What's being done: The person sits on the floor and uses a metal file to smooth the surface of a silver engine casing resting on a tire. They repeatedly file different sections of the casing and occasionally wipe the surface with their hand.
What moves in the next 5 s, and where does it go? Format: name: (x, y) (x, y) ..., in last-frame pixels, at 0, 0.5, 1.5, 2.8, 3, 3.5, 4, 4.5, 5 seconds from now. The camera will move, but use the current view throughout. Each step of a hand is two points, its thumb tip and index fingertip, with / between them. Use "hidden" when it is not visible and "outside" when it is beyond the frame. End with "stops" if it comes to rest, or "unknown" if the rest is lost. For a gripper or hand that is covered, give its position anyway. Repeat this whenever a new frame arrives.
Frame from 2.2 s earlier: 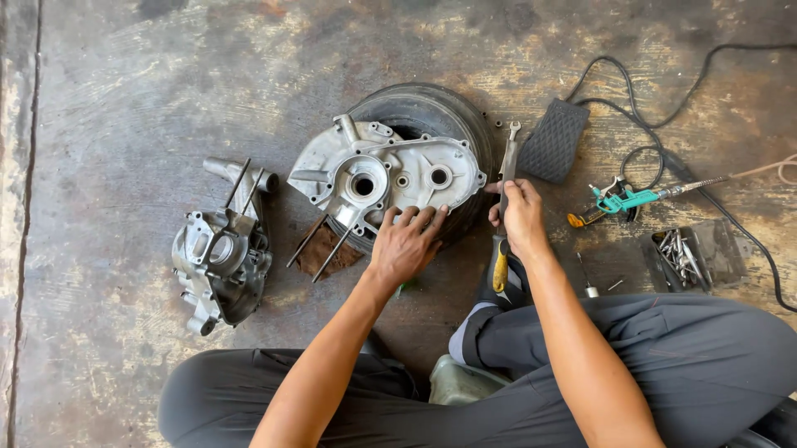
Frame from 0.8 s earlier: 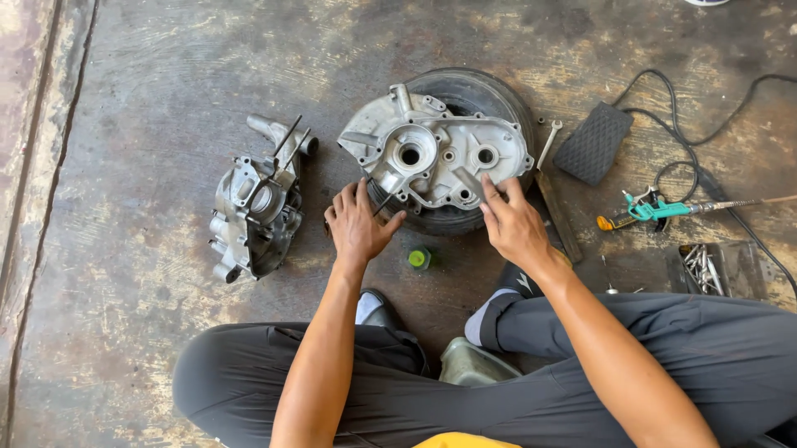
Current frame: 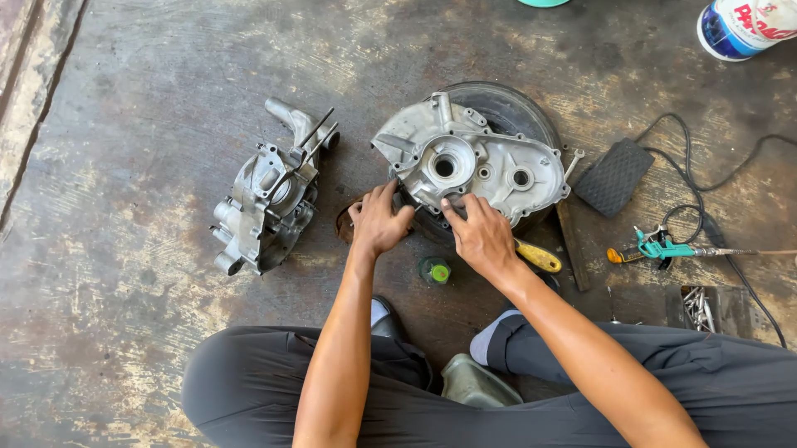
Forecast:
metal file with yellow handle: (491, 231) (471, 220) (469, 226) (470, 238) (466, 231) (464, 232) (474, 239) stops
left hand: (412, 209)/(394, 184) (421, 193)/(391, 185) (423, 189)/(391, 181) (427, 197)/(372, 155) (421, 188)/(367, 153) (420, 192)/(368, 156) (436, 200)/(388, 161) (430, 196)/(384, 158) (440, 203)/(395, 162)
right hand: (454, 216)/(444, 206) (453, 233)/(435, 208) (504, 261)/(494, 233) (503, 274)/(482, 245) (499, 264)/(478, 236) (498, 266)/(478, 240) (509, 277)/(489, 247) (501, 273)/(481, 243) (511, 282)/(491, 252)

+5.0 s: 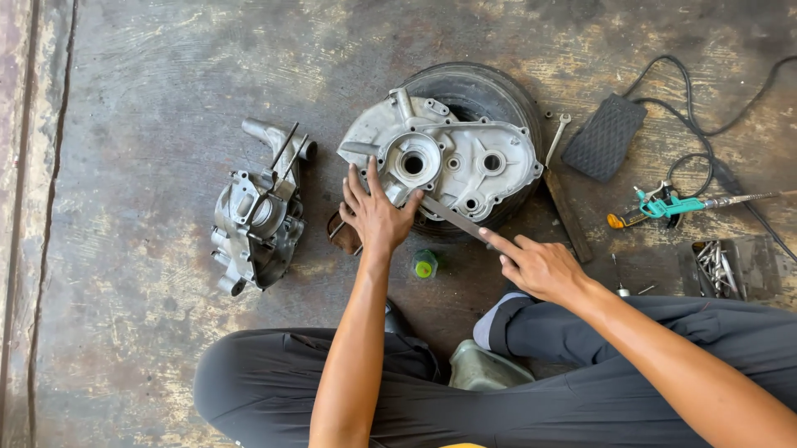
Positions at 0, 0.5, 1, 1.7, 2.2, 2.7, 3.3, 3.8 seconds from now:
metal file with yellow handle: (466, 225) (465, 222) (475, 221) (485, 223) (498, 227) (498, 220) (504, 227) (497, 225)
large flat silver engine casing half: (438, 158) (443, 158) (441, 156) (443, 157) (435, 158) (456, 155) (439, 158) (449, 158)
left hand: (423, 191)/(371, 158) (416, 185)/(364, 157) (424, 188)/(373, 157) (432, 191)/(378, 155) (447, 201)/(399, 157) (445, 194)/(394, 156) (452, 203)/(411, 158) (441, 198)/(400, 155)
right hand: (506, 261)/(483, 233) (501, 253)/(479, 228) (517, 253)/(493, 228) (527, 255)/(502, 228) (543, 257)/(516, 230) (540, 249)/(513, 224) (550, 256)/(523, 230) (539, 252)/(512, 229)

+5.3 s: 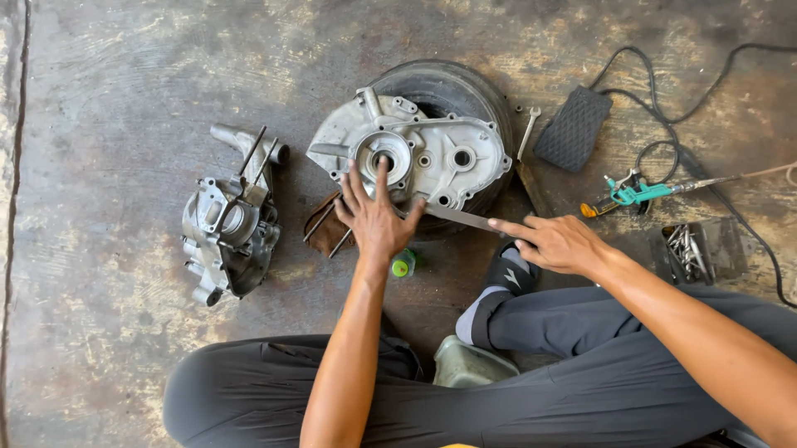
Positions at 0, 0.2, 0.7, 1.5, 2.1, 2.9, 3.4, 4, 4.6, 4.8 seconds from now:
metal file with yellow handle: (477, 221) (476, 220) (480, 220) (484, 206) (477, 204) (488, 196) (493, 194) (500, 191) (520, 184) (546, 172)
large flat silver engine casing half: (408, 157) (417, 156) (399, 159) (411, 157) (414, 158) (416, 157) (426, 157) (417, 157) stops
left hand: (423, 203)/(383, 159) (419, 198)/(377, 157) (423, 202)/(386, 160) (428, 206)/(391, 162) (422, 208)/(387, 167) (438, 208)/(405, 173) (442, 209)/(407, 170) (452, 203)/(420, 161) (472, 193)/(427, 156) (448, 182)/(424, 159)
right hand: (524, 246)/(494, 223) (521, 244)/(490, 224) (526, 241)/(496, 221) (530, 220)/(502, 205) (523, 214)/(497, 199) (534, 199)/(506, 186) (539, 195)/(511, 182) (550, 193)/(523, 182) (572, 187)/(545, 175) (601, 179)/(573, 167)

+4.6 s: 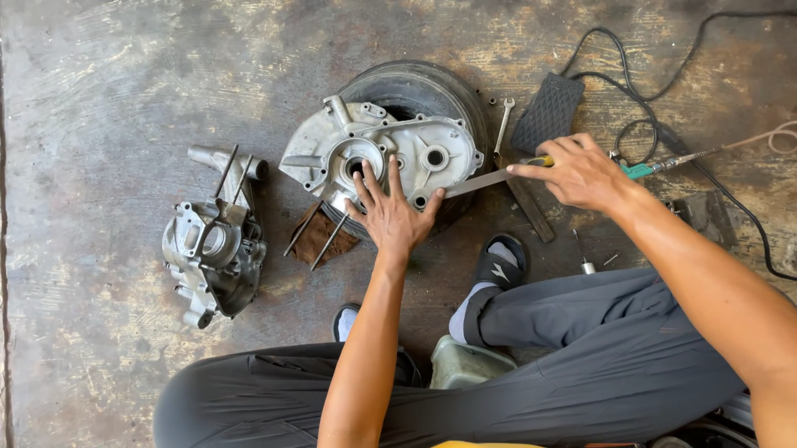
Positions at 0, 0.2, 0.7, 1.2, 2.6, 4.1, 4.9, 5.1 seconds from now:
metal file with yellow handle: (493, 178) (515, 164) (516, 135) (490, 139) (512, 88) outside (469, 38) (474, 61)
large flat silver engine casing half: (381, 159) (382, 159) (391, 159) (397, 152) (383, 144) (396, 59) (415, 113) (418, 114)
left hand: (441, 191)/(394, 158) (415, 183)/(391, 161) (440, 213)/(453, 185) (410, 242)/(413, 207) (371, 168)/(314, 148) (306, 140)/(333, 142) (379, 197)/(395, 206) (360, 186)/(367, 202)
right hand: (545, 177)/(516, 167) (571, 167)/(542, 157) (561, 170)/(538, 145) (524, 178)/(506, 153) (481, 132)/(497, 131) outside (472, 80)/(489, 60) (474, 103)/(493, 78)

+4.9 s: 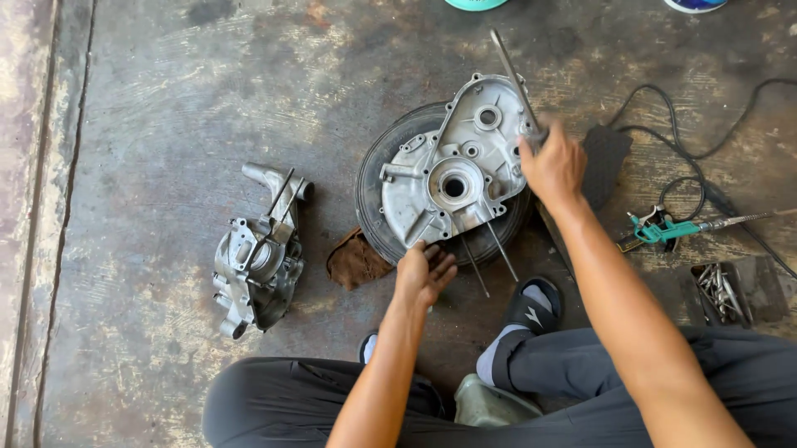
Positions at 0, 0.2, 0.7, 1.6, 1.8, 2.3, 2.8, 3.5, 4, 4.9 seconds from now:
metal file with yellow handle: (523, 102) (525, 123) (535, 198) (467, 242) (469, 244) (462, 239) (461, 242) (459, 236) (458, 235) (451, 223)
left hand: (419, 240)/(432, 249) (405, 228)/(407, 244) (431, 216)/(398, 181) (418, 229)/(400, 185) (426, 234)/(396, 184) (431, 243)/(392, 187) (431, 244)/(388, 188) (433, 242)/(389, 187) (434, 245)/(389, 188) (428, 202)/(393, 174)
right hand: (521, 139)/(540, 124) (521, 160)/(542, 140) (536, 237)/(553, 203) (488, 274)/(473, 246) (491, 277)/(474, 249) (483, 269)/(471, 247) (477, 272)/(468, 249) (472, 269)/(464, 245) (470, 267)/(462, 240) (447, 240)/(433, 213)

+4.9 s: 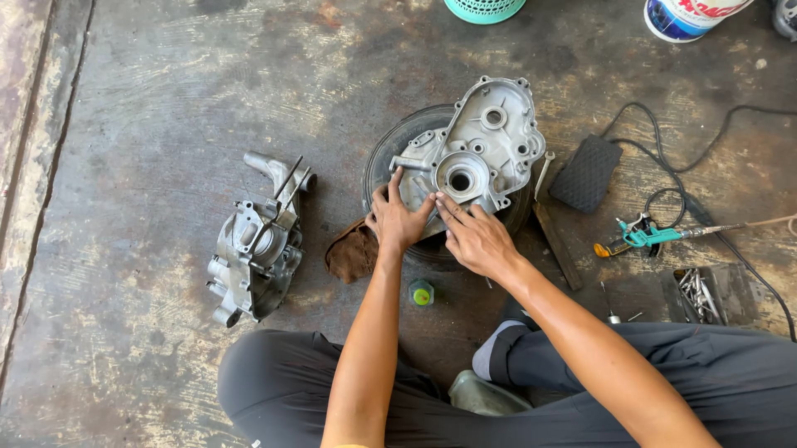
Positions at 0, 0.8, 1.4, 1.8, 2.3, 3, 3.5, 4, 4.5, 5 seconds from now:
metal file with yellow handle: (456, 217) (455, 219) (460, 226) (455, 219) (464, 229) (467, 220) (479, 227) (467, 221) (473, 226) (474, 224)
left hand: (434, 196)/(401, 169) (407, 194)/(401, 172) stops
right hand: (451, 232)/(439, 206) (460, 233)/(446, 211) (467, 240)/(451, 221) (458, 231)/(444, 213) (473, 243)/(457, 224) (474, 232)/(458, 218) (491, 239)/(468, 221) (476, 231)/(456, 217) (482, 236)/(460, 220) (482, 237)/(461, 221)

